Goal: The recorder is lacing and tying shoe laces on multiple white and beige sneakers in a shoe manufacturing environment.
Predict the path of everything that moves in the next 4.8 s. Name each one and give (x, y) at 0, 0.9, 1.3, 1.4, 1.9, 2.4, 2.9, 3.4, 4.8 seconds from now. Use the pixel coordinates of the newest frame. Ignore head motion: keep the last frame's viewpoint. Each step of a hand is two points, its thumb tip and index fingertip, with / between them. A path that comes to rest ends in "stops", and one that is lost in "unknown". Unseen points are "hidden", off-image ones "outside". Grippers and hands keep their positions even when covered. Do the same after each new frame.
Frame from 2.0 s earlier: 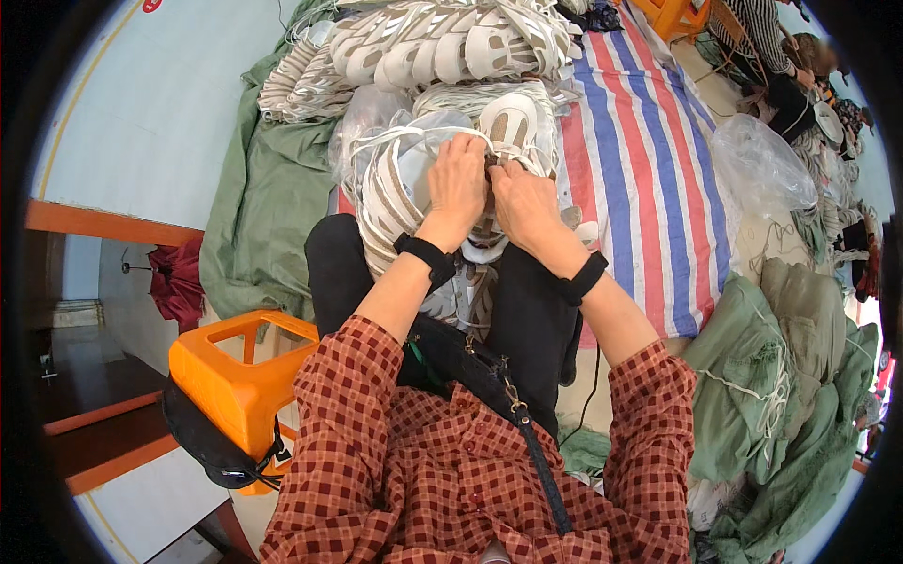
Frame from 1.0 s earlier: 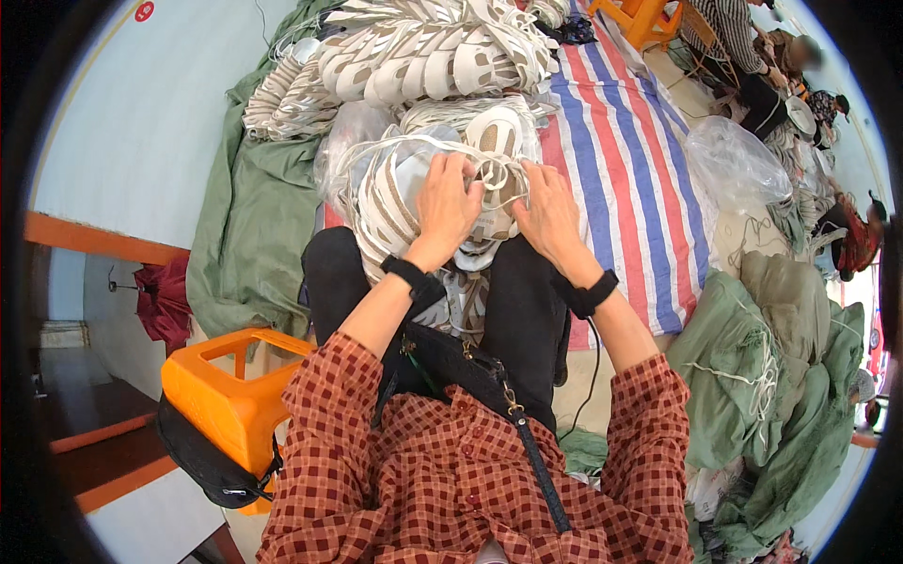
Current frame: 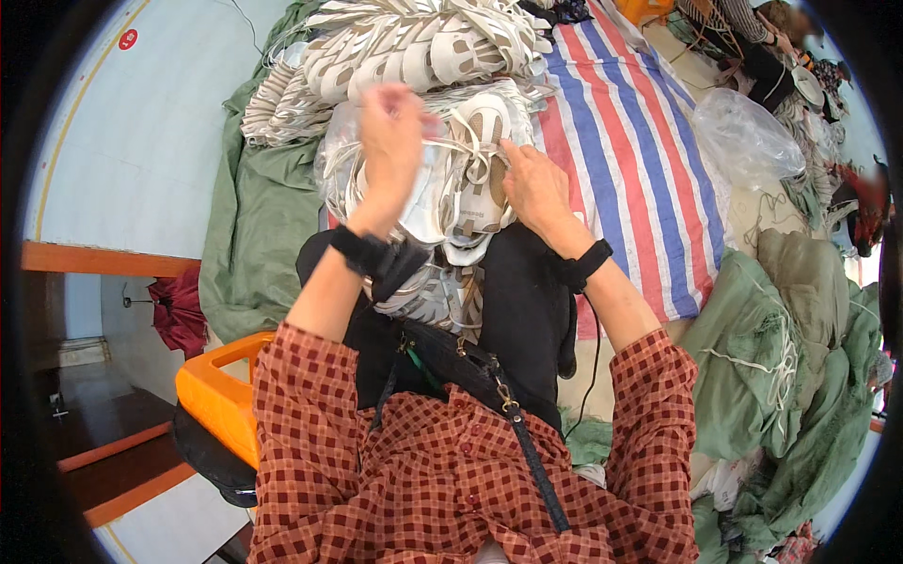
white shoelace: (463, 149) (489, 165) (487, 166) (486, 181) (508, 182) (506, 200) (512, 207) (507, 210) (489, 278)
left hand: (433, 115)/(431, 107) (497, 207)/(494, 190) (510, 195)/(506, 213) (508, 230)/(504, 249) (477, 154)/(466, 147) (496, 229)/(496, 226) (489, 236)/(494, 230) (487, 249)/(494, 239) (509, 422)/(504, 422)
right hand: (512, 178)/(508, 146) (523, 181)/(515, 175) (522, 190)/(510, 171) (526, 211)/(508, 193) (508, 244)/(497, 240) (532, 211)/(524, 203) (532, 217)/(518, 205) (512, 242)/(501, 225) (516, 164)/(509, 151)

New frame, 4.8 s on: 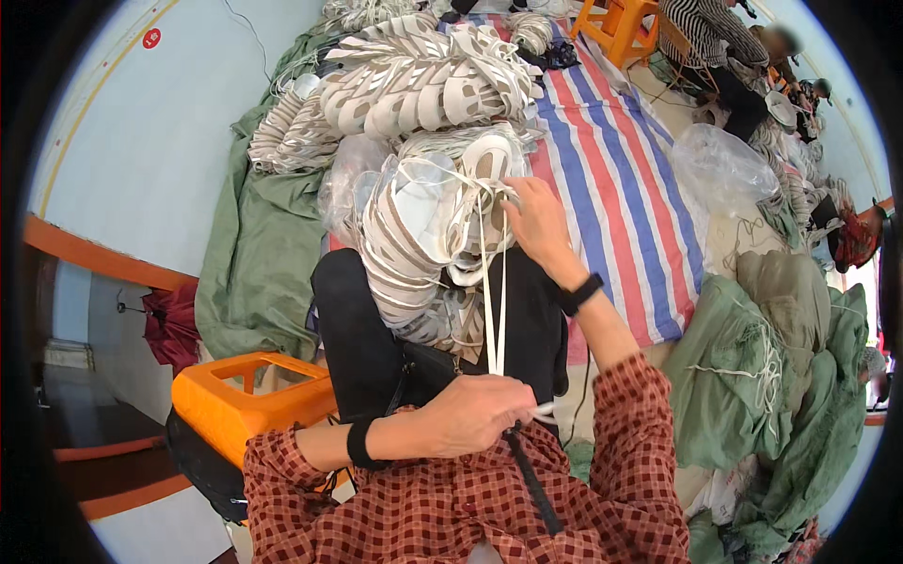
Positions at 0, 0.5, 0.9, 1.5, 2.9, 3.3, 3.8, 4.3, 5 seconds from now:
white shoelace: (494, 289) (452, 319) (406, 345) (374, 328) (449, 249) (478, 199) (481, 194) (480, 194) (434, 101)
left hand: (516, 416)/(511, 416) (373, 507)/(376, 521) outside (210, 498)/(219, 513) (388, 273)/(386, 283) (467, 194)/(459, 190) (458, 184)/(454, 175) (456, 177)/(459, 195) unknown
right hand: (514, 195)/(509, 183) (556, 182)/(554, 173) (503, 190)/(506, 183) (512, 184)/(511, 177) (502, 195)/(504, 186) (501, 201)/(508, 195) (500, 208)/(509, 202) (507, 209)/(511, 201) (491, 157)/(505, 159)

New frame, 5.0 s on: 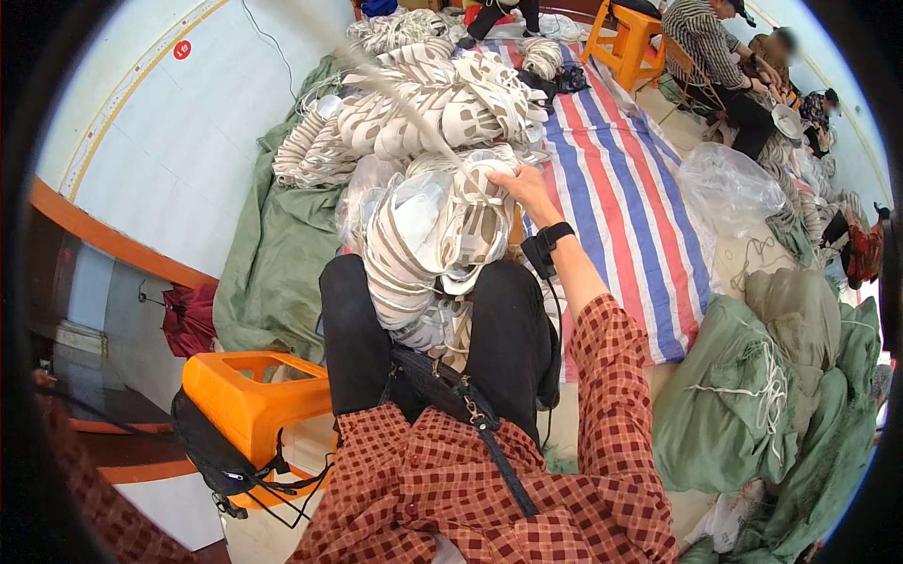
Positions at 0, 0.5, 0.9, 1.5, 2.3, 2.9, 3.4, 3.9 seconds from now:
tied bundle of white and beige shoe uppers: (435, 228) (431, 235) (431, 235) (432, 227) (438, 232) (406, 238) (410, 240) (435, 217)
white shoelace: (423, 124) (399, 107) (447, 172) (474, 205) (474, 205) hidden hidden hidden
right hand: (488, 176)/(503, 179) (510, 169)/(521, 169) (472, 221)/(468, 210) (522, 281)/(519, 272) (483, 294)/(471, 263) (456, 276)/(466, 249) (446, 247)/(453, 246) (482, 224)/(495, 238)

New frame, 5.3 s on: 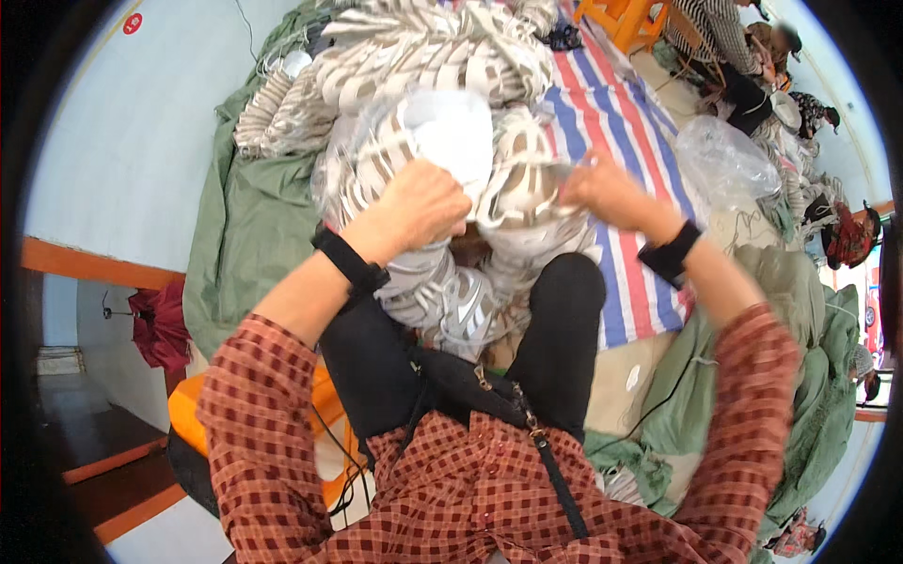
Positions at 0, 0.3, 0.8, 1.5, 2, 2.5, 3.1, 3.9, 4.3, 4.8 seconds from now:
tied bundle of white and beige shoe uppers: (459, 169) (462, 175) (457, 184) (458, 199) stops
white shoelace: (525, 166) (525, 166) (525, 166) (545, 175) (551, 176) (555, 174) (599, 190) (553, 185) (544, 173) (531, 163)
left hand: (457, 228)/(438, 213) (460, 234)/(442, 216) (442, 227)/(422, 211) (510, 194)/(513, 182) (521, 196)/(521, 184) (440, 187)/(444, 192) (63, 196)/(69, 178) (512, 226)/(509, 231) (493, 186)/(493, 184) (489, 190)/(488, 184)
right hand: (578, 201)/(573, 206) (558, 241)/(551, 231) (525, 246)/(525, 246) (553, 187)/(553, 183) (552, 198)/(556, 197) (592, 211)/(583, 205) (783, 311)/(784, 298) (558, 191)/(557, 189) (542, 188)/(551, 183) (525, 174)/(527, 172)

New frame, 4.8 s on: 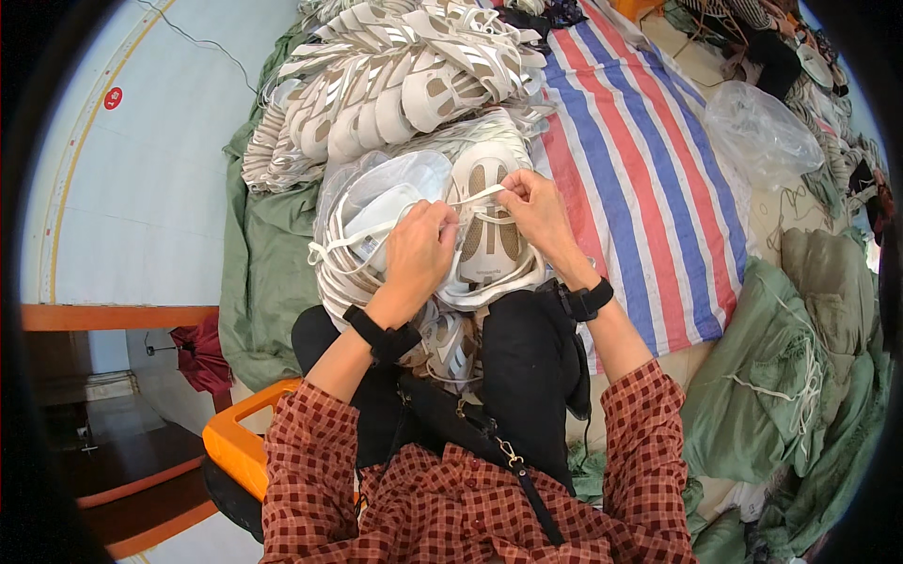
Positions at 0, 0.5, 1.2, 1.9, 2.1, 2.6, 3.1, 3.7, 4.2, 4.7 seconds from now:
white shoelace: (480, 197) (492, 214) (614, 228) (635, 245) (653, 261) (670, 277) (505, 221) (485, 212) (483, 212) (495, 262)
left hand: (452, 226)/(449, 221) (471, 234)/(464, 225) (468, 224)/(472, 213) (507, 239)/(517, 239) (517, 228)/(521, 227) (507, 228)/(496, 216) (519, 259)/(505, 226) (521, 256)/(500, 221) (506, 241)/(507, 226) (484, 335)/(482, 356)
right hand: (497, 197)/(502, 193) (513, 224)/(520, 208) (782, 293)/(783, 262) (815, 321)/(812, 318) (814, 338)/(813, 329) (828, 354)/(828, 349) (540, 219)/(542, 223) (527, 218)/(527, 213) (506, 212)/(518, 215) (531, 284)/(528, 277)

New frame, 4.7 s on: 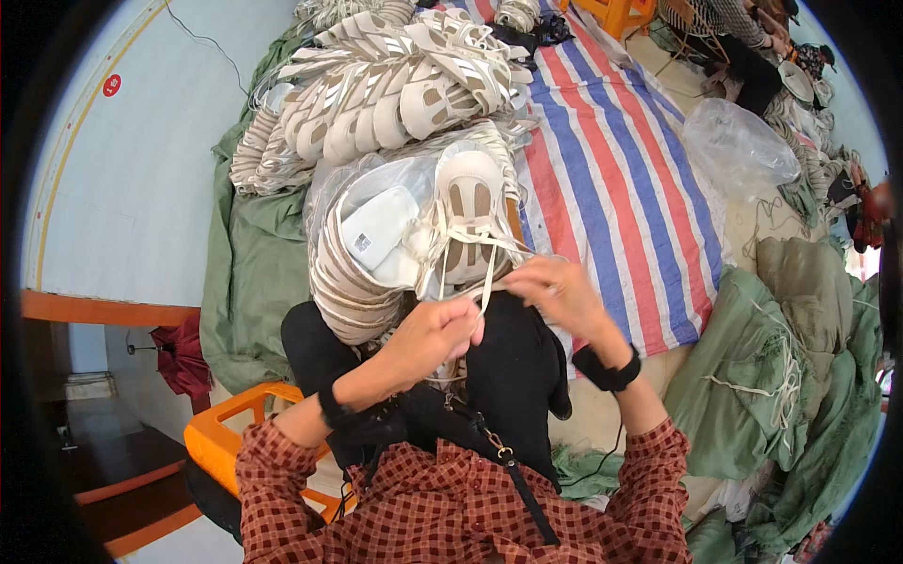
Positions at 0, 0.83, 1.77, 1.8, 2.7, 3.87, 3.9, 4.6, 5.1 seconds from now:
white shoelace: (483, 261) (470, 303) (474, 309) (476, 307) (469, 222) (553, 276) (539, 277) (485, 220) (480, 258)
left hand: (472, 329)/(470, 349) (518, 479)/(513, 479) (528, 468)/(517, 469) (522, 443)/(513, 442) (445, 227)/(438, 225) (464, 230)/(459, 219) (464, 230)/(460, 218) (498, 244)/(510, 244) (329, 335)/(340, 337)
right hand: (516, 282)/(513, 277) (520, 255)/(512, 237) (551, 262)/(544, 249) (532, 270)/(521, 257) (455, 248)/(467, 248) (674, 371)/(668, 368) (664, 381)/(658, 378) (514, 216)/(512, 207) (523, 226)/(519, 232)

